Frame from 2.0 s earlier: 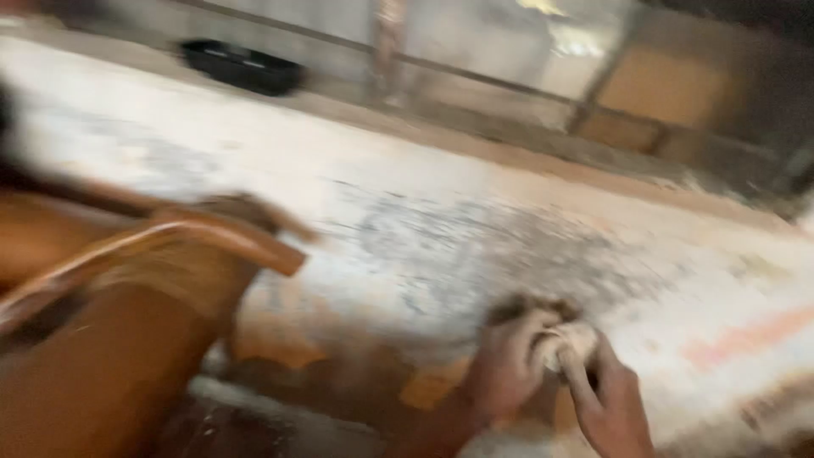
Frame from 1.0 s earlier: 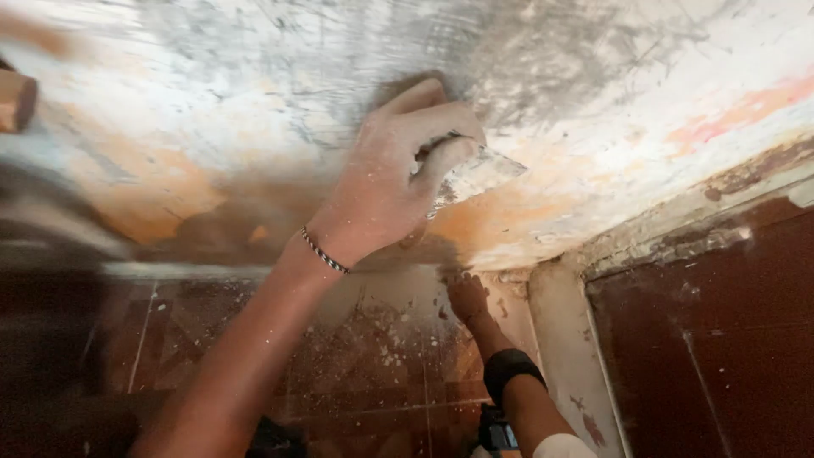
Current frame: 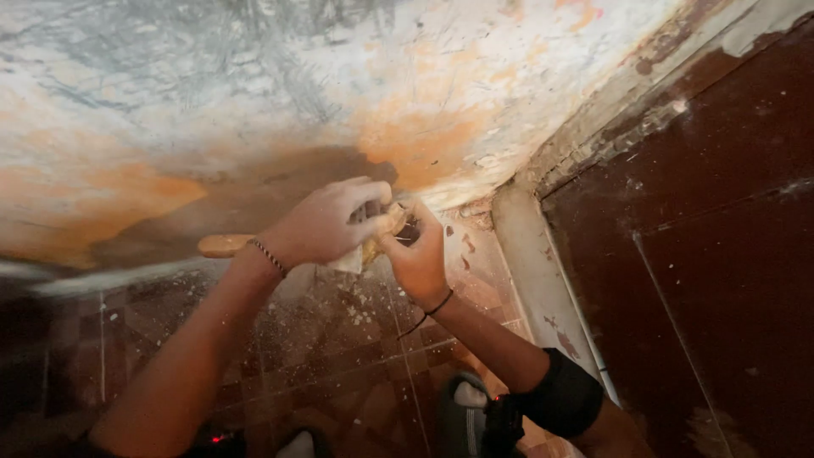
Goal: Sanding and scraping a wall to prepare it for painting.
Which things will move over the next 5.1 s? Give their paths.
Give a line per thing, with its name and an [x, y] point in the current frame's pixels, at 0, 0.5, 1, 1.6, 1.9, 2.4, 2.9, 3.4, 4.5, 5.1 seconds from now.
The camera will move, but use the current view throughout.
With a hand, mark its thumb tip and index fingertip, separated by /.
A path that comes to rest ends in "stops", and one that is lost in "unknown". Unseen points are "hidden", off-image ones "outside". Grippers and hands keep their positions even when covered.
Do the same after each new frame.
putty knife with wooden handle: [305, 249] [286, 207] [211, 209] [142, 216] [135, 202] [100, 241] [110, 237] [147, 222] outside outside
folded piece of sandpaper: [392, 223] [367, 154] [299, 100] [270, 121] [300, 110] [264, 143] [254, 114] [343, 117] outside outside
left hand: [388, 217]/[374, 224] [338, 149]/[338, 163] [294, 115]/[297, 119] [257, 143]/[269, 125] [255, 99]/[274, 52] [224, 115]/[256, 18] [145, 2]/[182, 37] [176, 52]/[178, 29] [61, 91]/[71, 77] outside
right hand: [376, 227]/[382, 216] [375, 180]/[378, 165] [368, 261]/[379, 246] [347, 222]/[322, 205] [319, 154]/[318, 129] [277, 149]/[237, 85] [285, 110]/[293, 132] [371, 170]/[387, 158] outside outside

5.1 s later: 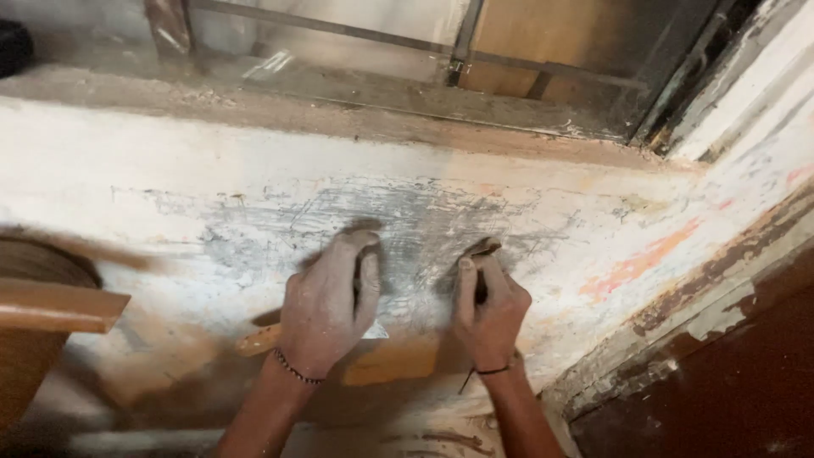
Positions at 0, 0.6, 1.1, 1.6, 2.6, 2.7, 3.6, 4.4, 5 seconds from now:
putty knife with wooden handle: [318, 331] [306, 321] [298, 322] [300, 318] [298, 321] [298, 323] [288, 327] [227, 303] hidden
folded piece of sandpaper: [482, 252] [525, 254] [501, 251] [475, 245] [490, 225] [506, 221] [471, 219] [453, 228] [383, 240]
left hand: [365, 252]/[369, 248] [361, 245]/[357, 239] [356, 246]/[355, 242] [356, 248]/[354, 243] [352, 249]/[352, 247] [353, 248]/[353, 248] [348, 255]/[351, 248] [188, 204]/[207, 210] [161, 214]/[182, 219]
right hand: [471, 262]/[464, 269] [517, 270]/[524, 252] [504, 280]/[499, 246] [466, 271]/[475, 241] [478, 256]/[480, 223] [502, 252]/[506, 219] [453, 253]/[465, 220] [396, 277]/[440, 229] [351, 293]/[369, 244]

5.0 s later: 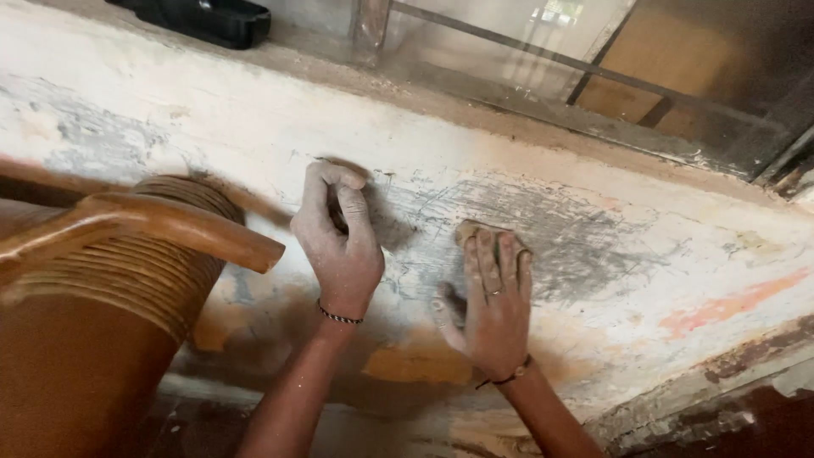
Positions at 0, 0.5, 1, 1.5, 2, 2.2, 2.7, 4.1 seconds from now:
putty knife with wooden handle: hidden hidden hidden hidden hidden hidden [317, 305] [354, 305]
folded piece of sandpaper: [486, 239] [487, 234] [484, 238] [470, 238] [471, 236] [437, 228] [419, 226] [429, 232]
left hand: [348, 180]/[359, 187] [330, 186]/[341, 190] [329, 193]/[343, 195] [330, 196]/[342, 199] [335, 198]/[344, 201] [332, 197]/[344, 198] [340, 209]/[348, 214] [375, 219]/[371, 233]
right hand: [445, 281]/[475, 240] [450, 285]/[484, 239] [432, 296]/[478, 242] [416, 299]/[464, 241] [415, 280]/[458, 231] [406, 292]/[428, 233] [375, 284]/[414, 230] [404, 302]/[417, 235]

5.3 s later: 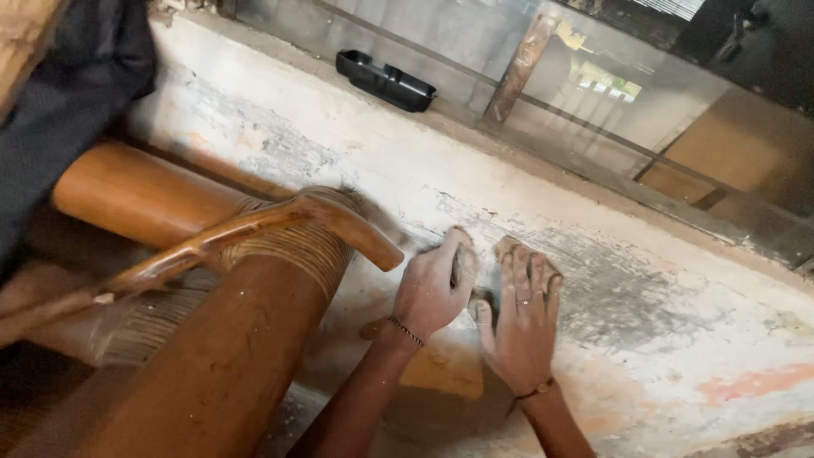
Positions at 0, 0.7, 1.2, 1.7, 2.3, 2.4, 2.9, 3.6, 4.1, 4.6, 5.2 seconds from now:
putty knife with wooden handle: [413, 318] [420, 315] [423, 307] [426, 330] [510, 326] [512, 325] [514, 318] [513, 316] [517, 314] [520, 319] [525, 331]
folded piece of sandpaper: [521, 257] [499, 274] [496, 272] [494, 349] hidden hidden hidden hidden hidden hidden hidden
left hand: [468, 250]/[465, 249] [487, 263]/[464, 268] [492, 258]/[479, 260] [488, 272]/[472, 281] [503, 278]/[498, 273] [501, 289]/[500, 292] [501, 285]/[502, 297] [499, 279]/[497, 299] [503, 272]/[497, 296] [510, 273]/[503, 297] [514, 286]/[508, 309]
right hand: [485, 298]/[510, 256] [487, 305]/[497, 273] [506, 289]/[499, 269] [486, 359]/[476, 334] [508, 331]/[509, 315] [511, 320]/[517, 306] [513, 306]/[523, 299] [510, 307]/[530, 289] [511, 304]/[528, 285] [520, 307]/[526, 294] [525, 316]/[532, 302]

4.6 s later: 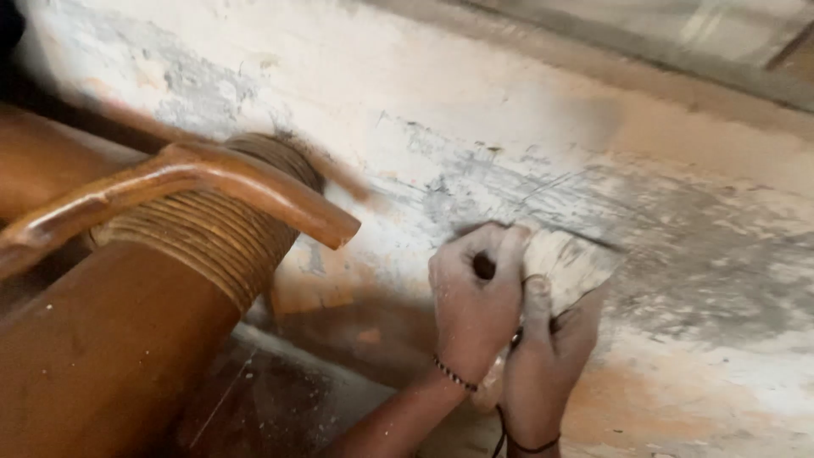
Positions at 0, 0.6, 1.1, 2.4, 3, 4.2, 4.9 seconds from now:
putty knife with wooden handle: [537, 308] [546, 327] [549, 317] [486, 299] [489, 289] hidden outside
left hand: [517, 235]/[506, 273] [523, 257]/[515, 293] [530, 240]/[520, 284] [436, 221]/[445, 268] [445, 198]/[446, 246] [475, 250]/[486, 191] [588, 283]/[613, 227]
right hand: [538, 288]/[553, 263] [548, 301]/[564, 275] [553, 292]/[567, 264] [475, 304]/[472, 266] [475, 282]/[469, 249] unknown

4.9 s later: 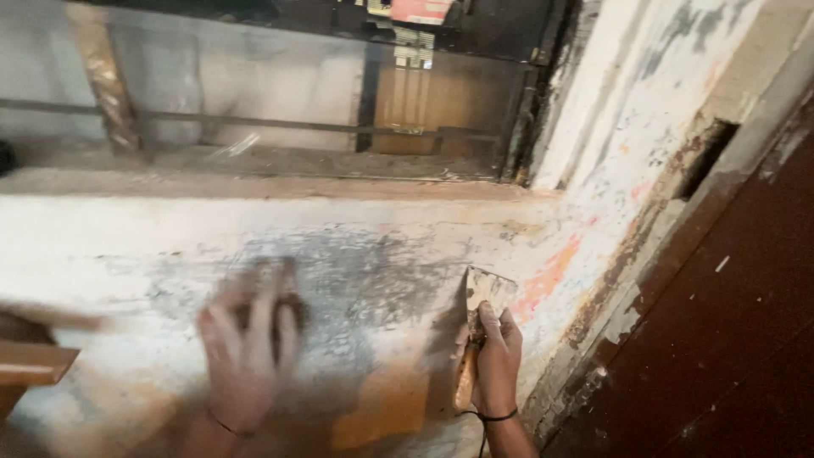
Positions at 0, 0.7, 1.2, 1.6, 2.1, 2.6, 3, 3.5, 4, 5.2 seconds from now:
putty knife with wooden handle: [480, 328] [470, 331] [482, 332] [487, 364] [494, 355] [492, 361] [497, 353] [499, 352] [499, 350] [501, 344]
left hand: [287, 309]/[277, 271] [456, 320]/[454, 318] [445, 340]/[444, 330] [464, 366]/[461, 358] [477, 389]/[474, 369] [483, 366]/[481, 339] [491, 334]/[484, 349] [491, 331]/[484, 349] [492, 332]/[485, 350] [493, 325]/[488, 344]
right hand: [487, 305]/[476, 310] [473, 299]/[477, 293] [480, 298]/[481, 303] [493, 340]/[486, 342] [505, 330]/[505, 336] [501, 340]/[500, 336] [500, 341]/[499, 342] [499, 340]/[493, 342] [502, 338]/[498, 338] [501, 334]/[498, 334]

